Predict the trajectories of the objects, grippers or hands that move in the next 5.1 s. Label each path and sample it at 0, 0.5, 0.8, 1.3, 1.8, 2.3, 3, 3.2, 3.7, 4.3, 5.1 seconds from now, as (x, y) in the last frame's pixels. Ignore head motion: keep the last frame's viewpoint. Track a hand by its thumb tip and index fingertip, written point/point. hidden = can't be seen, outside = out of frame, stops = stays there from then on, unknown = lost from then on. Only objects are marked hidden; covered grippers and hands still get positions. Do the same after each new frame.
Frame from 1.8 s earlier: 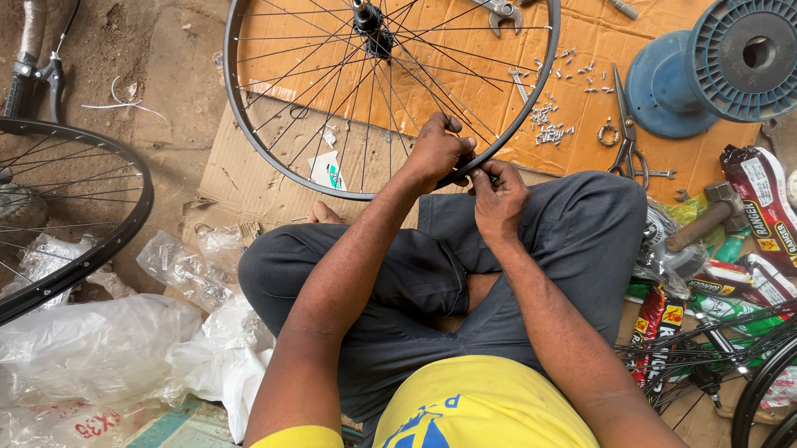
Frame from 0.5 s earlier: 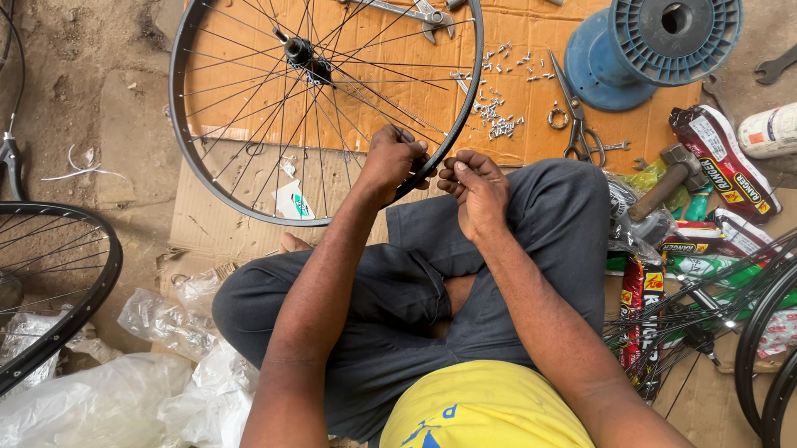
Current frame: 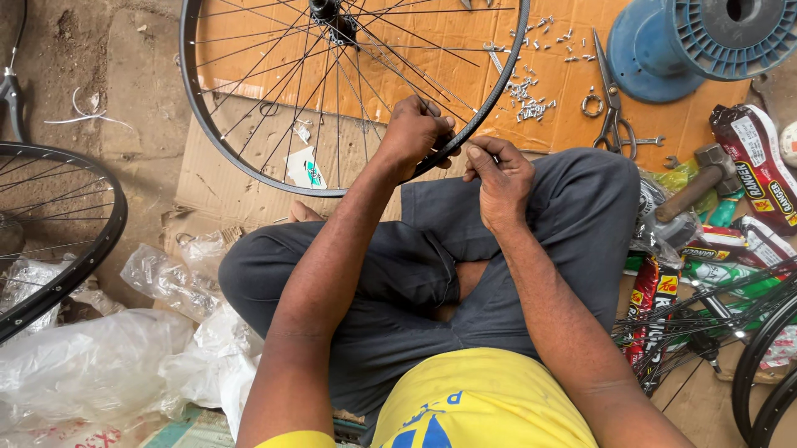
left hand: (450, 116)/(435, 113) (450, 114)/(437, 110) (447, 115)/(435, 113) (448, 132)/(439, 136) (452, 128)/(441, 136) (457, 143)/(452, 143) (451, 138)/(449, 138) (449, 124)/(432, 142) (451, 139)/(450, 138) (448, 124)/(435, 135) (452, 132)/(446, 140)
right hand: (473, 150)/(474, 143) (460, 149)/(464, 149) (457, 143)/(471, 139) (455, 148)/(464, 139) (459, 149)/(468, 143) (459, 149)/(466, 144) (453, 152)/(461, 140) (451, 154)/(458, 143) (446, 157)/(454, 145) (452, 147)/(463, 140) (441, 156)/(455, 142)

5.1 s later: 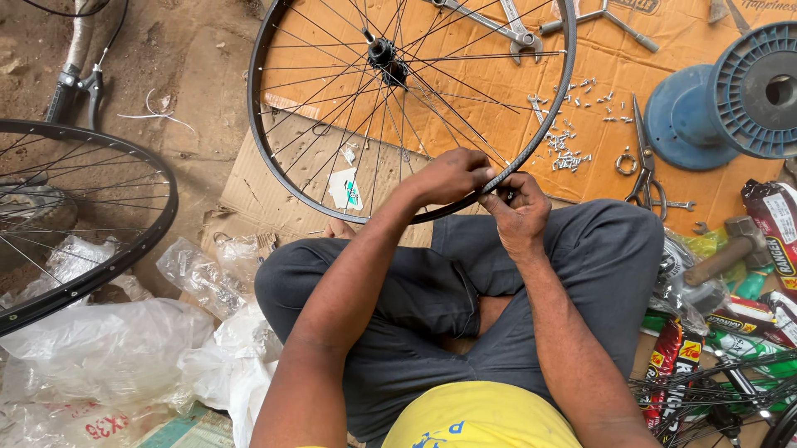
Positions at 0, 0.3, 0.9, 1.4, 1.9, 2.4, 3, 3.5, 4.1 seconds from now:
black spoked bicycle wheel: (400, 72) (401, 74) (407, 81) (394, 82) (385, 90) (391, 91) (387, 86) (380, 87) (378, 88)
left hand: (495, 175)/(488, 181) (493, 167)/(477, 183) (483, 174)/(465, 190) (445, 160)/(441, 141) (474, 181)/(464, 170) (480, 171)/(480, 184) (477, 171)/(479, 182) (478, 173)/(477, 181) (474, 174)/(474, 186)
right hand: (482, 195)/(497, 184) (481, 197)/(496, 185) (482, 200)/(492, 190) (470, 209)/(469, 205) (447, 227)/(447, 224) (541, 186)/(534, 175) (501, 199)/(500, 190) (482, 195)/(482, 195) (476, 192)/(484, 197)

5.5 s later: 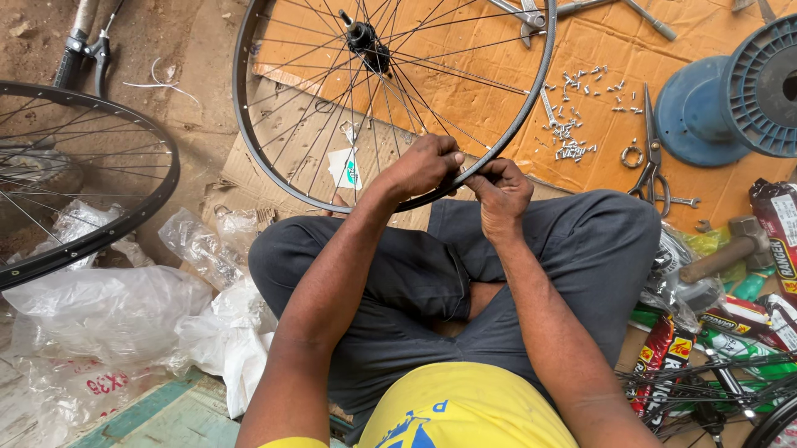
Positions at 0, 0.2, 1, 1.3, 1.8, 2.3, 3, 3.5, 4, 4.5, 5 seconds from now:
left hand: (463, 154)/(458, 167) (465, 162)/(463, 173) (481, 157)/(472, 165) (479, 175)/(474, 176) (478, 210)/(469, 194) (477, 209)/(467, 193) (348, 15)/(349, 11) outside outside (245, 10)/outside (248, 8)/outside
right hand: (468, 174)/(479, 171) (468, 179)/(474, 173) (511, 176)/(516, 174) (458, 106)/(472, 85) (416, 81)/(425, 75) (464, 73)/(475, 55) (431, 148)/(449, 155) (426, 152)/(446, 160) (427, 156)/(447, 166) (430, 150)/(451, 160) (432, 151)/(454, 164)

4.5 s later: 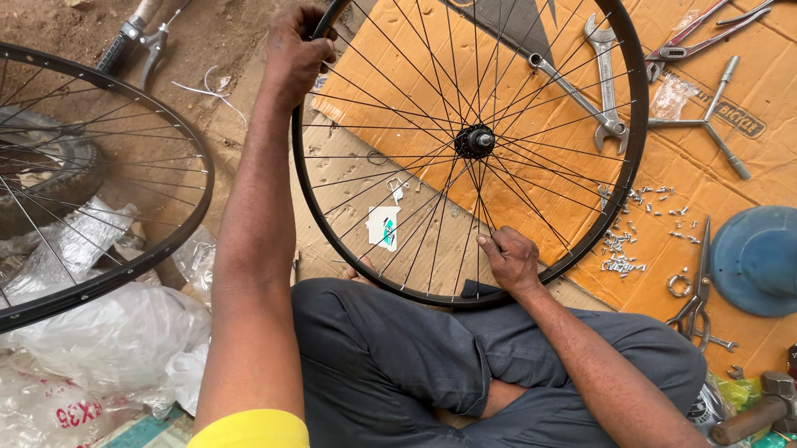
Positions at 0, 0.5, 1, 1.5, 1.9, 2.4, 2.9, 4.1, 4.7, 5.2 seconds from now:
left hand: (328, 43)/(327, 21) (333, 46)/(333, 21) (321, 98)/(307, 76) (326, 103)/(311, 76) (321, 97)/(303, 83) (335, 169)/(313, 141) (330, 155)/(307, 123) (332, 47)/(331, 10) outside outside
right hand: (479, 237)/(497, 251) (480, 236)/(499, 254) (486, 227)/(506, 243) (486, 227)/(505, 244) (489, 226)/(506, 239) (497, 226)/(505, 240) (501, 223)/(508, 240) (500, 233)/(511, 255) (491, 244)/(500, 262) (489, 246)/(499, 266)

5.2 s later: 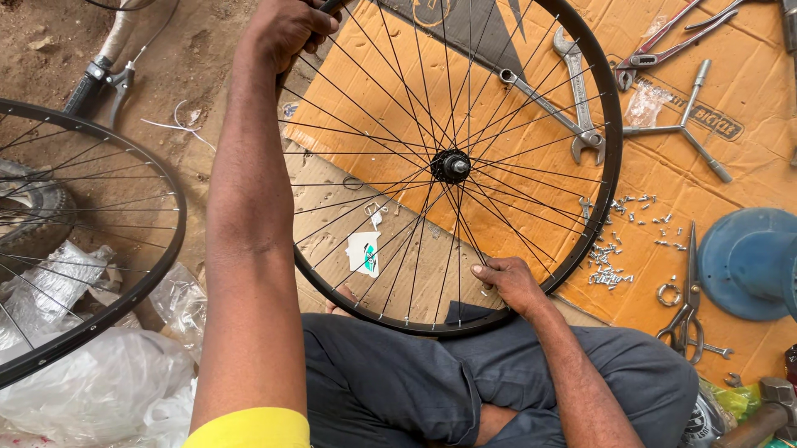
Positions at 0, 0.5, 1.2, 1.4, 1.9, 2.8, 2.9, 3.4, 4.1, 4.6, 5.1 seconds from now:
black spoked bicycle wheel: (448, 167) (446, 172) (460, 151) (466, 144) (451, 168) (452, 163) stops
left hand: (337, 27)/(331, 20) (339, 36)/(332, 10) (499, 282)/(499, 275) (509, 294)/(508, 285) (515, 293)/(508, 297) (528, 289)/(524, 294) (528, 285)/(524, 290) (529, 285)/(521, 293) (525, 286)/(513, 293) (525, 292)/(513, 290) (520, 279)/(497, 280)
right hand: (473, 268)/(485, 287) (477, 279)/(493, 294) (566, 258)/(562, 250) (581, 281)/(582, 267) (568, 336)/(570, 331) (531, 307)/(539, 311) (529, 308)/(536, 312) (528, 302)/(539, 302) (516, 302)/(527, 299) (524, 305)/(528, 302) (524, 301)/(527, 298)

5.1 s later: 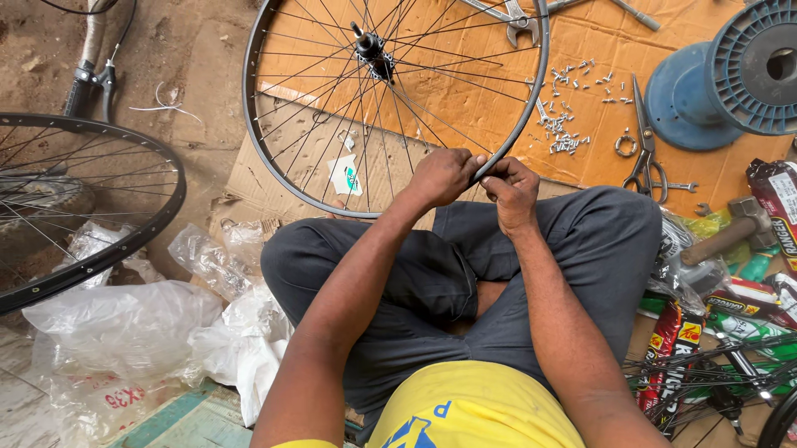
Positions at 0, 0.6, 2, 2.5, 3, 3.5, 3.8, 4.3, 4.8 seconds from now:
black spoked bicycle wheel: (386, 67) (386, 64) (401, 60) (403, 63) (408, 63) (401, 62) (398, 63) (402, 61) (395, 56)
left hand: (475, 158)/(460, 171) (465, 148)/(466, 159) (410, 61)/(417, 64) (437, 139)/(437, 147) (446, 183)/(438, 186) (479, 153)/(469, 155) (479, 153)/(470, 155) (481, 163)/(468, 155) (489, 162)/(480, 165)
right hand: (485, 178)/(486, 173) (518, 165)/(517, 155) (527, 145)/(526, 147) (524, 146)/(525, 147) (525, 151)/(526, 147) (488, 181)/(492, 179) (481, 183)/(488, 181) (486, 177)/(493, 175) (490, 176)/(495, 171)

